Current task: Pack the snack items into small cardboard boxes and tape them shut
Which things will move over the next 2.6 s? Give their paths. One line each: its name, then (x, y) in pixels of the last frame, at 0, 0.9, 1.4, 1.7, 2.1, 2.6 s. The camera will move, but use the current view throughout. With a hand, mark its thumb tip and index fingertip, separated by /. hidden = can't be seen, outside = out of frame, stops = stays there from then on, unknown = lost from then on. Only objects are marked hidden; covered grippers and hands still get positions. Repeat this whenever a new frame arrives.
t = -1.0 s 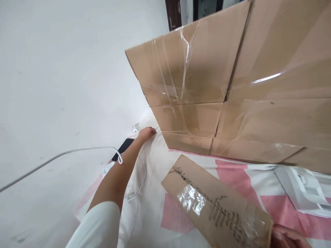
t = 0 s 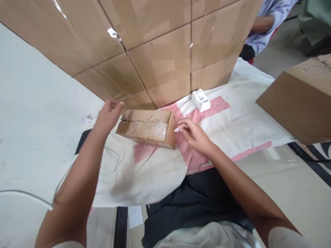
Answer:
small cardboard box with black writing: (146, 128) (151, 136) (152, 137) (150, 140) (164, 145) outside
left hand: (122, 104)/(119, 105) (141, 112)/(137, 111) (142, 111)/(138, 111) unknown
right hand: (180, 132)/(177, 126) (169, 145)/(170, 132) (167, 148)/(164, 134) (166, 154)/(167, 126) (175, 177)/(195, 127) unknown

